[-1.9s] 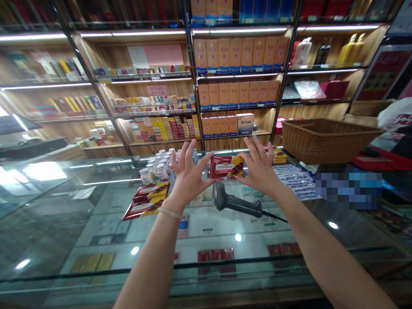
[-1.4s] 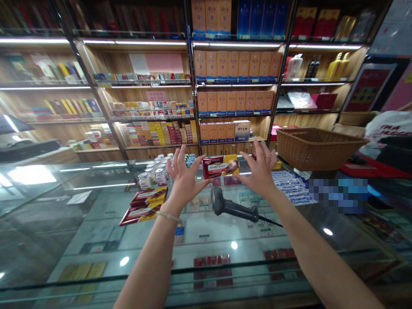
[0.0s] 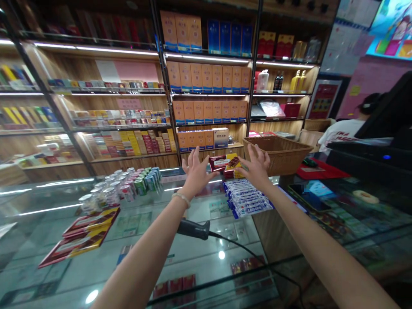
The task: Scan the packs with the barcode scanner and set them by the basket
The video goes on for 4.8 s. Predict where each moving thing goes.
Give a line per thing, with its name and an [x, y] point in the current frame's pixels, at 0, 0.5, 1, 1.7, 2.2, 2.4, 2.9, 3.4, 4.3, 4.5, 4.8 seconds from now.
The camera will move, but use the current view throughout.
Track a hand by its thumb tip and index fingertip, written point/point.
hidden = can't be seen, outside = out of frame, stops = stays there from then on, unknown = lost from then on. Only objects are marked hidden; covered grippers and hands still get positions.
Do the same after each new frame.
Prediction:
red and yellow snack pack: [223, 161] [232, 161] [233, 165] [232, 164] [230, 168] stops
left hand: [218, 171]/[210, 159] [228, 169]/[221, 160] [231, 171]/[223, 166] [230, 172]/[223, 166] [224, 171]/[217, 156] [220, 170]/[214, 155] [199, 170]/[194, 156] unknown
right hand: [237, 166]/[237, 160] [243, 166]/[242, 161] [243, 169]/[241, 164] [241, 169]/[240, 162] [233, 167]/[234, 156] [226, 167]/[225, 153] [211, 170]/[212, 156] [195, 180]/[198, 165] [183, 204]/[187, 186] [179, 206]/[183, 188] [170, 206]/[175, 187]

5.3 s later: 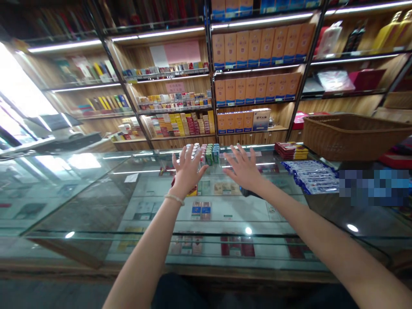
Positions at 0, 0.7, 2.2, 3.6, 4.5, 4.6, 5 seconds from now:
red and yellow snack pack: [185, 176] [185, 180] [187, 162] [247, 144] [248, 150] [247, 150] [247, 156]
left hand: [206, 165]/[201, 150] [180, 179]/[173, 166] [178, 169]/[173, 162] [239, 153]/[231, 143] [232, 149]/[231, 151] [232, 149]/[230, 151] [234, 153]/[233, 155]
right hand: [224, 169]/[225, 155] [194, 179]/[200, 168] [197, 167]/[199, 156] [261, 151]/[261, 140] [263, 155]/[264, 143] [263, 155]/[265, 142] [258, 163]/[262, 148]

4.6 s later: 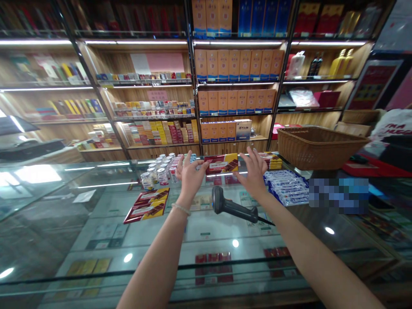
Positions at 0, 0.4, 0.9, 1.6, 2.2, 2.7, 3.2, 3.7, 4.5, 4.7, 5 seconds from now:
red and yellow snack pack: [221, 164] [222, 170] [225, 168] [225, 175] [230, 177] [228, 178] [224, 173] [228, 167] [225, 170] [222, 168] [217, 168]
left hand: [205, 163]/[204, 164] [208, 166]/[207, 168] [218, 181]/[219, 157] [221, 179]/[222, 162] [226, 182]/[226, 164] [231, 184]/[229, 163] [229, 184]/[221, 159] [220, 179]/[215, 155] [218, 182]/[218, 161] [217, 180]/[216, 162] [213, 179]/[211, 161]
right hand: [237, 169]/[239, 155] [234, 177]/[236, 161] [235, 176]/[236, 160] [228, 182]/[227, 164] [234, 179]/[233, 158] [233, 180]/[232, 163] [233, 178]/[235, 161] [239, 175]/[240, 159] [235, 178]/[235, 162] [234, 177]/[233, 157] [229, 189]/[234, 164]

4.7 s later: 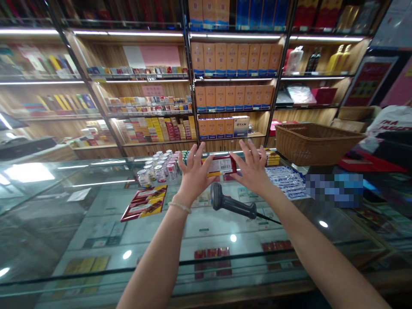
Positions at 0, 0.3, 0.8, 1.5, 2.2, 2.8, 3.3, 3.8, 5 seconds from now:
red and yellow snack pack: [220, 165] [215, 165] [212, 166] [211, 165] [211, 165] [211, 165] [208, 163] [205, 162] [211, 163]
black corded barcode scanner: [232, 204] [232, 204] [227, 202] [230, 188] [238, 193] [238, 190] [235, 187] [223, 193] [233, 201]
left hand: [216, 176]/[214, 158] [211, 175]/[209, 157] [208, 176]/[207, 159] [206, 175]/[205, 159] [207, 175]/[205, 159] [207, 175]/[205, 159] [206, 173]/[202, 158] [204, 171]/[198, 156] [208, 174]/[204, 158]
right hand: [232, 174]/[231, 154] [227, 185]/[233, 161] [221, 213]/[226, 192] [234, 200]/[231, 188] [235, 209]/[237, 196] [235, 204]/[238, 193] [238, 199]/[235, 185] [223, 203]/[226, 191] [228, 174]/[232, 153]

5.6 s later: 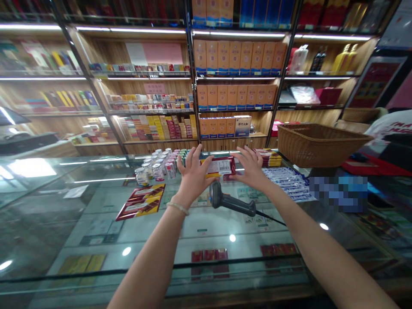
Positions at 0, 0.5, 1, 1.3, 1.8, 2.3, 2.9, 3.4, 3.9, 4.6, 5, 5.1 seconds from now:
red and yellow snack pack: [220, 167] [221, 168] [230, 165] [227, 168] [226, 169] [227, 165] [227, 164] [225, 165] [223, 166] [240, 150] [259, 147] [262, 146]
left hand: [214, 177]/[212, 159] [214, 178]/[215, 157] [220, 174]/[215, 160] [227, 174]/[222, 172] [225, 173]/[222, 177] [212, 165]/[214, 166] [216, 177]/[210, 153] [213, 176]/[211, 158] [214, 178]/[209, 164] [235, 159]/[229, 146] [258, 152]/[252, 141] [261, 150]/[255, 140]
right hand: [232, 174]/[231, 156] [229, 181]/[229, 159] [231, 175]/[234, 157] [227, 179]/[228, 162] [223, 180]/[224, 163] [233, 174]/[238, 155] [235, 173]/[240, 157] [235, 171]/[240, 153] [235, 170]/[239, 164] [259, 153]/[258, 146] [282, 148]/[280, 143] [284, 147]/[282, 141]

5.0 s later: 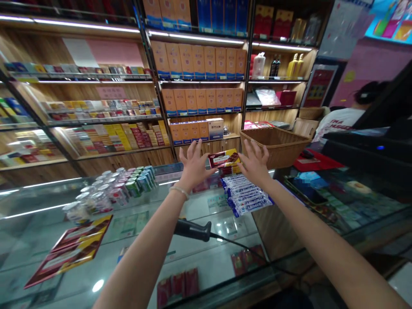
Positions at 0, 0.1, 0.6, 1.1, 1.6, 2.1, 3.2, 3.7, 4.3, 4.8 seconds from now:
red and yellow snack pack: [223, 159] [228, 155] [235, 147] [234, 151] [233, 151] [218, 167] stops
left hand: [216, 169]/[210, 158] [219, 166]/[213, 156] [226, 160]/[219, 155] [226, 163]/[219, 158] [226, 164]/[220, 159] [225, 164]/[218, 153] [198, 166]/[192, 151] [166, 178]/[162, 161] [144, 200]/[142, 183] [141, 208]/[139, 191]
right hand: [238, 163]/[237, 156] [240, 161]/[239, 155] [242, 158]/[241, 154] [241, 161]/[238, 156] [240, 162]/[238, 157] [239, 164]/[237, 155] [216, 165]/[217, 152] [196, 174]/[197, 158] [182, 194]/[184, 176] [182, 199]/[185, 182]

